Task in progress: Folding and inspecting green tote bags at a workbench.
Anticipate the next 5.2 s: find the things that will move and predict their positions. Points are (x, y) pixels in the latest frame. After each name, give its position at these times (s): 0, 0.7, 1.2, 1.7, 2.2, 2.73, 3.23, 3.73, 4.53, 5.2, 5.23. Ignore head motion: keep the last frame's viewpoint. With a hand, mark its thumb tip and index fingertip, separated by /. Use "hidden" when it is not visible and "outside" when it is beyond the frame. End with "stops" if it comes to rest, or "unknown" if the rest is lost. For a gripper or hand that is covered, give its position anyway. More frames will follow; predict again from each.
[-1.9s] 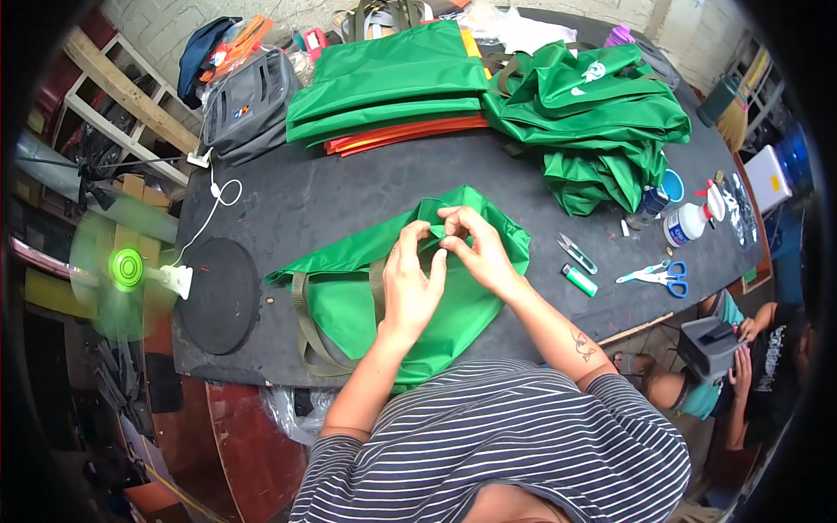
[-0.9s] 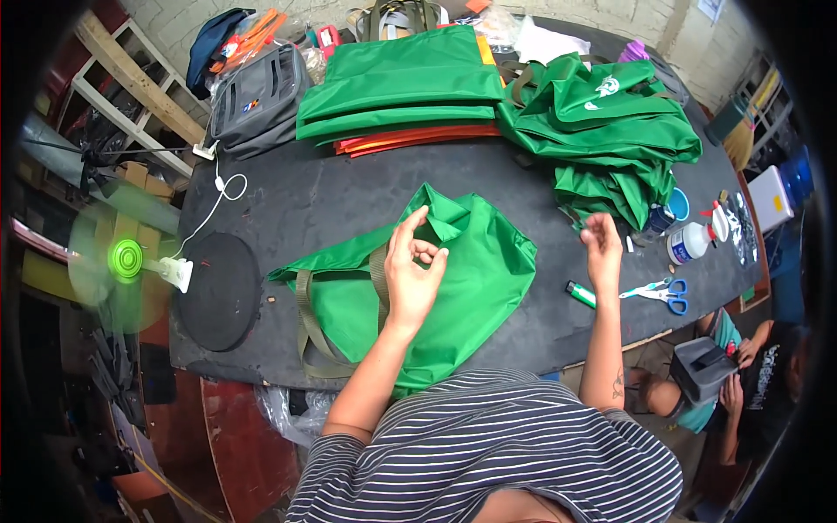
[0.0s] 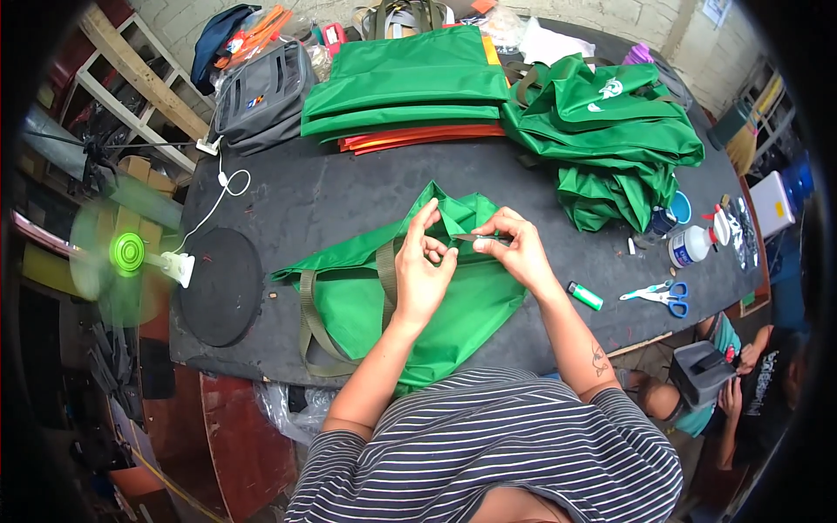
teal thread snips: (479, 238) (473, 194) (486, 186) (493, 209) (481, 233) (478, 242) (479, 242) (469, 241) (472, 243) stops
left hand: (454, 254)/(431, 201) (491, 308)/(491, 275) (464, 241)/(455, 211) (460, 247)/(457, 229) (445, 234)/(449, 230) (459, 232)/(462, 233) (464, 236)/(467, 236) (457, 231)/(458, 233) stops
right hand: (476, 247)/(479, 234) (468, 202)/(468, 189) (477, 197)/(479, 181) (485, 226)/(494, 205) (489, 247)/(490, 224) (484, 244)/(485, 235) (487, 245)/(489, 240) (477, 253)/(477, 248) (481, 251)/(485, 249) (478, 252)/(481, 242) (482, 253)/(485, 241)

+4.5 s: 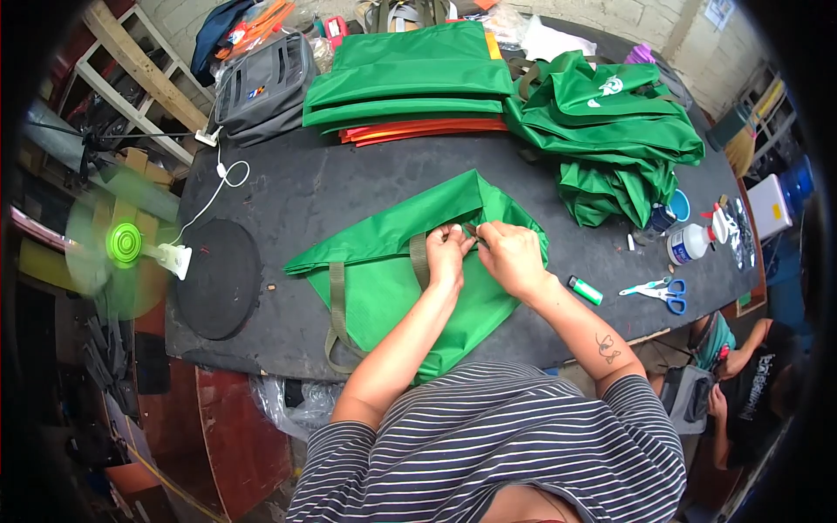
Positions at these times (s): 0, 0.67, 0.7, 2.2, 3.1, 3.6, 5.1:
teal thread snips: (475, 234) (474, 237) (479, 237) (590, 257) stops
green lighter: (585, 290) (585, 290) (585, 290) (488, 245) (477, 250) (496, 239) (505, 250)
left hand: (456, 223)/(461, 226) (457, 224)/(460, 222) (457, 225)/(461, 223) (431, 210)/(469, 208) (435, 210)/(468, 208) (460, 207)/(465, 211) (434, 198)/(455, 195)
right hand: (483, 243)/(487, 241) (479, 245)/(483, 234) (484, 245)/(487, 233) (481, 251)/(484, 232) (463, 250)/(483, 239) (478, 235)/(497, 231) (492, 249)/(507, 244)

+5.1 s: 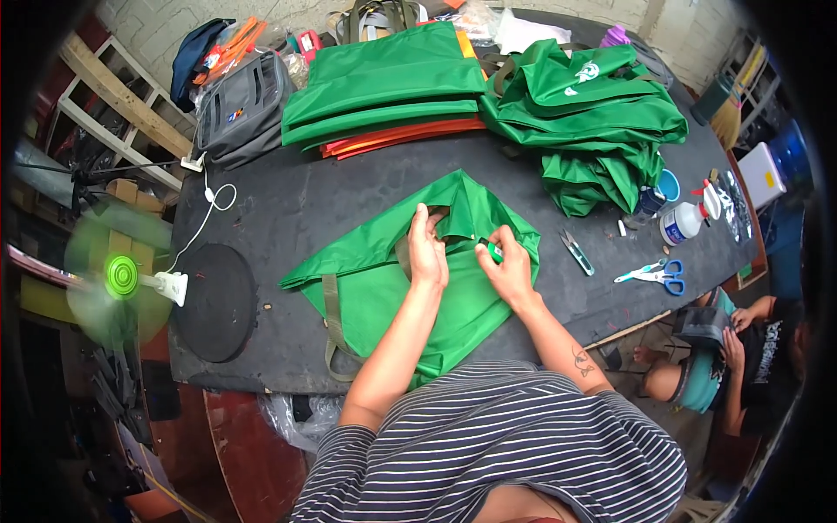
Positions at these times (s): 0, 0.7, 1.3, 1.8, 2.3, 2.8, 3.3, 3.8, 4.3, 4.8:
green tote bag with olive straps: (416, 275) (412, 289) (426, 282) (421, 275) (436, 248) (429, 241) (445, 240) (454, 250) (465, 246) (452, 248)
teal thread snips: (577, 252) (577, 252) (577, 252) (577, 252) (577, 252) (577, 252) (577, 252) (577, 252) (577, 252) (576, 202)
green lighter: (492, 250) (423, 199) (396, 208) (394, 187) (460, 119) (450, 134) (510, 144) (504, 166) (606, 239) (623, 250)
left hand: (415, 206)/(437, 200) (440, 241)/(423, 213) (446, 248)/(448, 236) (459, 264)/(440, 231) (476, 301)/(476, 268) (349, 213)/(309, 196) (359, 227)/(351, 184) (420, 227)/(413, 211) (406, 185)/(411, 167) (427, 179)/(427, 170)
right hand: (479, 250)/(494, 243) (441, 195)/(433, 185) (415, 208)/(403, 194) (416, 183)/(409, 174) (450, 126)/(457, 121) (436, 141)/(453, 134) (490, 143)/(503, 135) (491, 168)/(505, 160) (591, 242)/(606, 228) (578, 213)/(580, 198)

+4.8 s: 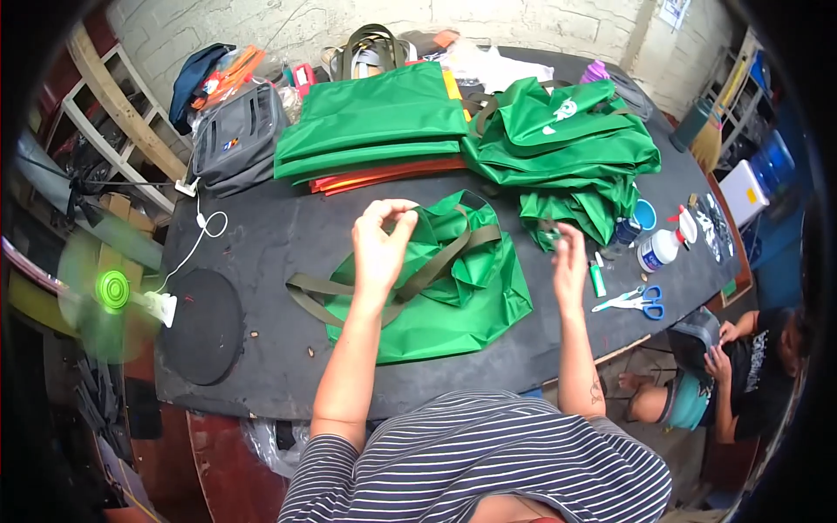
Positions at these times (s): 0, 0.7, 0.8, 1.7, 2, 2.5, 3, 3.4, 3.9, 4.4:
teal thread snips: (553, 237) (461, 226) (461, 225) (464, 222) (471, 196) (477, 225) (458, 233) (454, 231) (454, 238) (452, 238)
left hand: (413, 215)/(413, 207) (428, 220)/(427, 213) (429, 220)/(427, 214) (420, 220)/(411, 221) (425, 257)/(442, 234) (417, 224)/(420, 221) (421, 220)/(429, 212) stops
right hand: (557, 246)/(559, 232) (455, 238)/(459, 222) (455, 237)/(459, 223) (445, 232)/(456, 217) (452, 206)/(463, 197) (462, 235)/(476, 218) (464, 241)/(471, 226) (462, 239)/(467, 225) (451, 250)/(454, 236) (450, 246)/(452, 237)

